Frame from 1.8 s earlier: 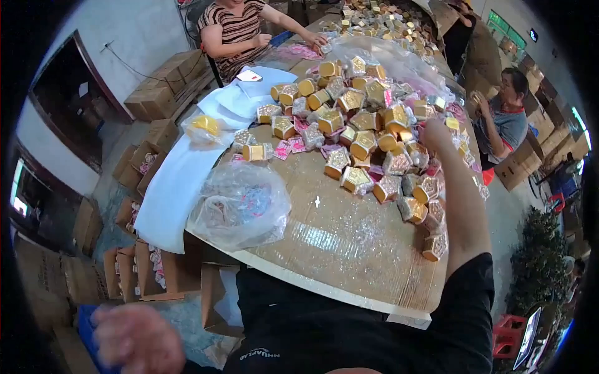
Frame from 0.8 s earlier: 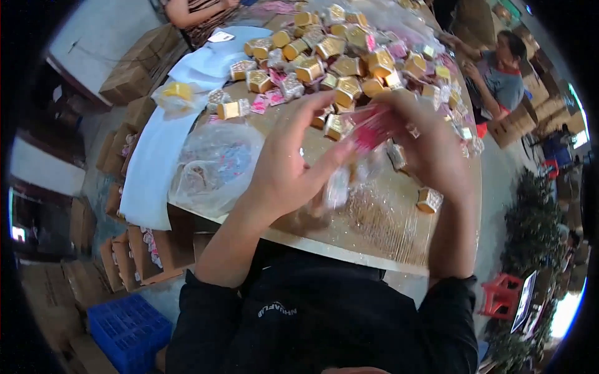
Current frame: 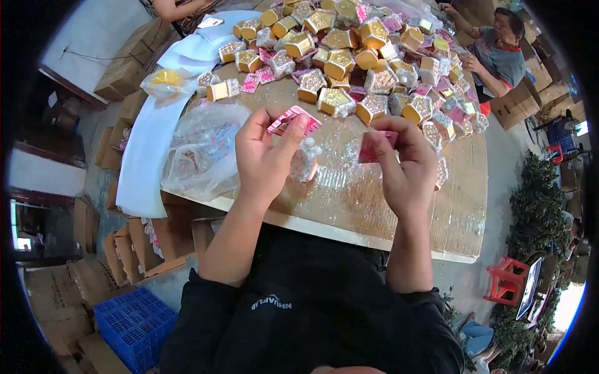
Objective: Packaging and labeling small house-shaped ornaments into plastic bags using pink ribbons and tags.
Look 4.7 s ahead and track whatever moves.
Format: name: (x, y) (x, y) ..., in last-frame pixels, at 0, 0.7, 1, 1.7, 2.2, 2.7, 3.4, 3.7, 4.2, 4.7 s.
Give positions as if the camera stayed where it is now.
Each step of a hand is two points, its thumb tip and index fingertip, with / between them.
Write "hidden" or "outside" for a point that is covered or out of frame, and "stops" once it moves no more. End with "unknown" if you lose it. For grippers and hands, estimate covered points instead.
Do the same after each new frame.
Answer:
bunch of house ornaments with pink tags: (304, 161) (343, 200) (336, 177) (327, 177) (312, 173) (344, 199) (309, 204) (318, 203) (333, 184) (329, 185)
house ornament with pink tag: (382, 159) (354, 202) hidden hidden hidden hidden hidden hidden hidden hidden
house ornament with pink tag: hidden hidden hidden (470, 114) (479, 136) (351, 220) (344, 199) (338, 217) (353, 196) hidden
left hand: (302, 119)/(300, 115) (348, 176)/(355, 138) (339, 167)/(339, 124) (311, 155)/(321, 165) (293, 156)/(298, 171) (365, 205)/(355, 165) (348, 178)/(347, 153) (348, 179)/(342, 137) (345, 190)/(347, 134) (329, 177)/(343, 144)
right hand: (379, 132)/(381, 126) (343, 169)/(345, 151) (341, 189)/(341, 145) (466, 112)/(477, 110) (491, 114)/(492, 105) (350, 181)/(363, 150) (351, 166)/(349, 149) (347, 162)/(346, 145) (334, 185)/(340, 174) (329, 195)/(324, 150)

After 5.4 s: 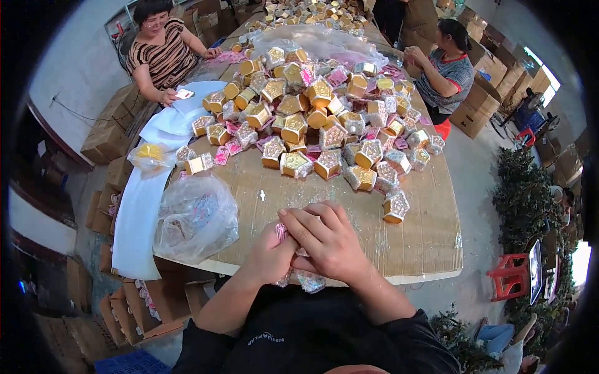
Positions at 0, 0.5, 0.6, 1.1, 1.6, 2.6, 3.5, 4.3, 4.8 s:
bunch of house ornaments with pink tags: (301, 266) (300, 263) (297, 264) (303, 273) (293, 265) (226, 269) (258, 242) (277, 255) (274, 266)
house ornament with pink tag: hidden hidden hidden hidden hidden (418, 140) (410, 174) (296, 231) hidden
left hand: (301, 230)/(310, 226) (297, 231)/(304, 231) (301, 239)/(308, 232) (311, 258)/(315, 245) (306, 247)/(298, 236) (206, 258)/(203, 269) (257, 233)/(240, 237) (279, 227)/(280, 210) (290, 242)/(295, 233)
right hand: (293, 260)/(286, 216) (296, 255)/(288, 219) (299, 252)/(291, 225) (299, 253)/(300, 237) (277, 247)/(291, 230) (405, 151)/(414, 153) (397, 166)/(395, 155) (288, 234)/(264, 200) (285, 247)/(266, 216)

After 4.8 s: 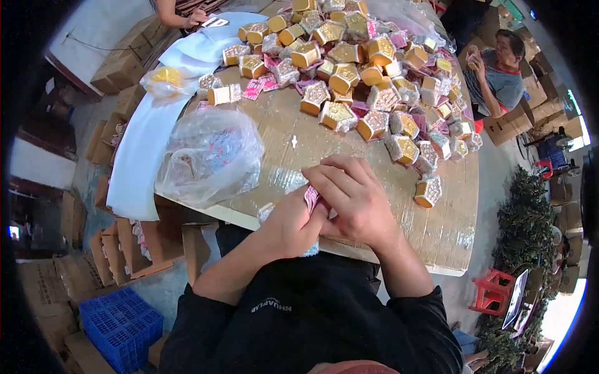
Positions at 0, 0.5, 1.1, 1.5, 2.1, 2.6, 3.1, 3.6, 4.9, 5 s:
bunch of house ornaments with pink tags: (304, 226) (320, 214) (295, 211) (331, 199) (305, 177) (328, 196) (330, 187) (320, 166) (344, 208) (338, 219)
house ornament with pink tag: (373, 125) (374, 118) (403, 98) (414, 182) (349, 195) hidden hidden hidden hidden hidden
left hand: (326, 202)/(333, 192) (318, 188)/(319, 197) (288, 185)/(292, 193) (339, 178)/(331, 172) (363, 204)/(356, 174) (322, 173)/(324, 171) (318, 161)/(312, 161) (309, 73)/(320, 107) (356, 143)/(361, 124) (359, 145)/(359, 135)
right hand: (320, 207)/(310, 167) (357, 104)/(358, 102) (417, 87)/(420, 78) (442, 155)/(442, 137) (360, 198)/(358, 184) (351, 214)/(370, 179) (344, 231)/(359, 198) (375, 166)/(389, 139) (340, 154)/(339, 91) (336, 160)/(333, 98)

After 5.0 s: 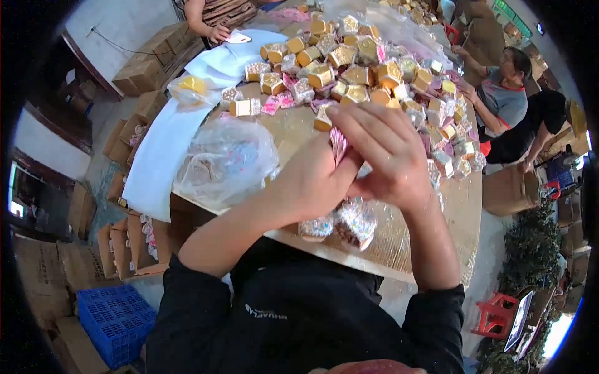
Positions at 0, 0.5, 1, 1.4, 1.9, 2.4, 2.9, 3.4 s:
bunch of house ornaments with pink tags: (340, 220) (314, 179) (318, 166) (320, 186) (307, 228) (298, 231) (277, 226) (286, 211)
left hand: (361, 155)/(361, 148) (345, 174)/(345, 150) (350, 169)/(341, 144) (340, 182)/(339, 157) (315, 212)/(325, 201) (310, 209)/(308, 214) (260, 188)/(259, 207) (269, 182)/(263, 188)
right hand: (340, 168)/(338, 114) (333, 180)/(336, 129) (323, 186)/(361, 107) (322, 192)/(328, 149) (329, 206)/(315, 191) (315, 192)/(303, 179) (371, 128)/(375, 124) (406, 137)/(405, 129)

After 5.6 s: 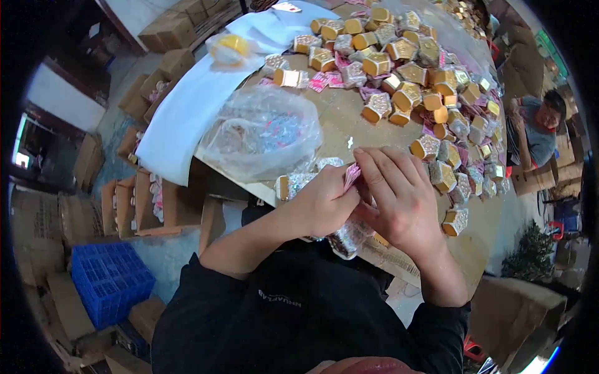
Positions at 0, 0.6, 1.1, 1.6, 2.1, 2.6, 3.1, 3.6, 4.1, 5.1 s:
bunch of house ornaments with pink tags: (332, 213) (295, 210) (289, 216) (281, 216) (292, 222) (357, 261) (383, 269) (384, 267) (386, 263) (384, 226)
thin white string tie: hidden hidden hidden (289, 92) (313, 75) (439, 180) (462, 206) (450, 201) (434, 206) (403, 222)
left hand: (359, 189)/(369, 187) (329, 183)/(339, 174) (289, 195)/(296, 206) (284, 197)/(289, 209) (299, 184)/(296, 202) (394, 203)/(378, 223) (414, 223)/(402, 228) (412, 224)/(403, 228) (410, 224)/(402, 230) (387, 245)/(400, 233)
right hand: (364, 203)/(362, 153) (331, 189)/(310, 147) (291, 117)/(289, 114) (290, 98)/(293, 93) (320, 95)/(318, 96) (440, 183)/(441, 173) (465, 209)/(467, 201) (451, 206)/(455, 197) (430, 216)/(437, 208) (420, 229)/(418, 218)

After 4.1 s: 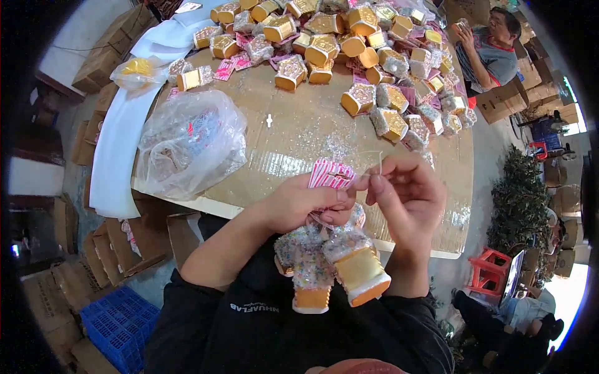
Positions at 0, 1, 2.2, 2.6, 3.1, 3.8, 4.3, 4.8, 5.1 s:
bunch of house ornaments with pink tags: (329, 251) (322, 205) (301, 199) (293, 194) (307, 213) (333, 215) (324, 209) (341, 208) (358, 204)
thin white string tie: (373, 168) (341, 196) (341, 174) (338, 179) (331, 182) (344, 184) (328, 141) (332, 114) (378, 129)
left hand: (349, 197)/(340, 207) (333, 225)/(344, 209) (313, 226)/(327, 200) (308, 215)/(320, 194) (316, 215)/(320, 199) (322, 199)/(331, 192) (331, 179)/(340, 157) (323, 128)/(332, 129) (369, 131)/(377, 138)
right hand: (370, 181)/(377, 169) (362, 200)/(357, 187) (353, 163)/(348, 157) (357, 175)/(346, 171) (338, 191)/(333, 178) (352, 187)/(346, 180) (360, 160)/(351, 154) (349, 125)/(346, 118) (391, 132)/(388, 122)

